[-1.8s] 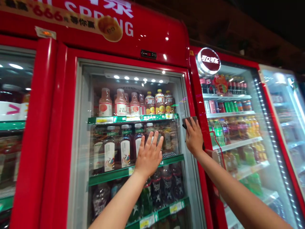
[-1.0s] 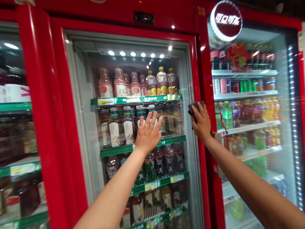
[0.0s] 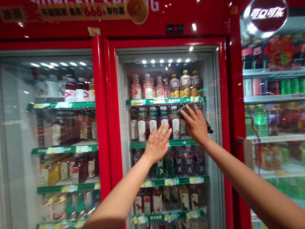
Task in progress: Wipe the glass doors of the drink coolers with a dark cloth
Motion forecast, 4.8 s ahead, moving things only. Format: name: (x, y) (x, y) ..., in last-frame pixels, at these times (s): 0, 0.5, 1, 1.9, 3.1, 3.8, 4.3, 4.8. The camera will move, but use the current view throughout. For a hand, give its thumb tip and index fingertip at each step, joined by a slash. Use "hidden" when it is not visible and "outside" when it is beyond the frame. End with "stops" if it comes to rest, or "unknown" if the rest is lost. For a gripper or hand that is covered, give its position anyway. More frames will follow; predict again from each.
dark gray cloth: (190, 114) (173, 116) (157, 114) (137, 118) (128, 142) (142, 144) (149, 150) (165, 149)
left hand: (168, 144)/(171, 130) (138, 147)/(141, 133) (129, 149)/(130, 137) (127, 154)/(123, 140) (124, 166)/(113, 153) (124, 169)/(114, 153) (125, 170)/(117, 153) (140, 177)/(140, 160)
right hand: (187, 121)/(182, 111) (170, 123)/(165, 110) (155, 124)/(148, 114) (137, 129)/(128, 119) (127, 155)/(116, 147) (139, 152)/(131, 141) (147, 158)/(139, 147) (164, 156)/(156, 145)

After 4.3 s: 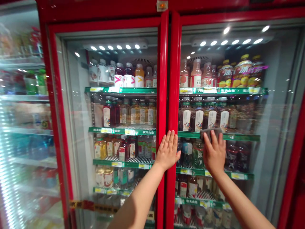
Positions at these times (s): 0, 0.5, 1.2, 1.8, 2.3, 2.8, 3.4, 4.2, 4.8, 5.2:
dark gray cloth: (212, 135) (230, 136) (247, 122) (272, 119) (293, 125) (301, 131) (295, 161) (281, 138) (250, 136) (233, 133)
left hand: (179, 151)/(176, 135) (199, 159)/(201, 144) (227, 151)/(232, 136) (227, 148)/(235, 136) (229, 144)/(240, 132) (229, 143)/(243, 132) (231, 143)/(245, 132) (227, 145)/(241, 133) (214, 154)/(225, 142) (190, 158)/(200, 147)
right hand: (204, 143)/(202, 131) (223, 143)/(222, 130) (248, 134)/(240, 121) (262, 130)/(264, 116) (284, 136)/(287, 121) (296, 143)/(296, 127) (294, 167)/(290, 153) (272, 150)/(276, 136) (246, 148)/(244, 135) (227, 146)/(223, 133)

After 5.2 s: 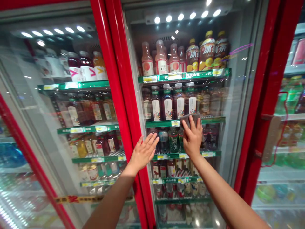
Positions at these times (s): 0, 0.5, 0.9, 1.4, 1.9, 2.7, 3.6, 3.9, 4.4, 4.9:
dark gray cloth: (190, 122) (166, 127) (155, 134) (143, 149) (147, 156) (158, 157) (202, 158) (200, 157) (216, 149) (233, 151)
left hand: (154, 150)/(160, 139) (142, 158)/(141, 144) (140, 161)/(136, 147) (135, 164)/(130, 150) (130, 168)/(125, 154) (146, 177)/(143, 162) (171, 180)/(172, 163) (178, 165)/(186, 147) (175, 161)/(186, 145) (177, 160)/(188, 143)
right hand: (186, 134)/(181, 123) (164, 139)/(157, 127) (155, 145)/(145, 135) (147, 157)/(138, 154) (149, 161)/(138, 159) (158, 168)/(149, 161) (200, 170)/(193, 159) (205, 167)/(193, 158) (217, 163)/(211, 147) (231, 166)/(231, 147)

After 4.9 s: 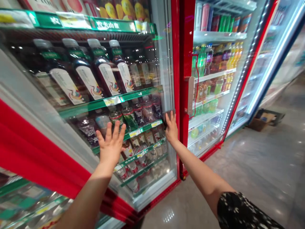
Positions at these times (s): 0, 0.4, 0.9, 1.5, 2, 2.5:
dark gray cloth: (169, 118) (170, 114) (171, 112) (176, 122) (167, 131) (157, 138)
left hand: (121, 147)/(126, 125) (128, 144)/(126, 124) (150, 136)/(160, 120) (146, 137)/(159, 122) (148, 136)/(160, 122) (122, 159)/(132, 144)
right hand: (170, 130)/(167, 115) (171, 126)/(166, 112) (172, 122)/(168, 110) (175, 132)/(176, 118) (168, 139)/(168, 126) (160, 150)/(153, 136)

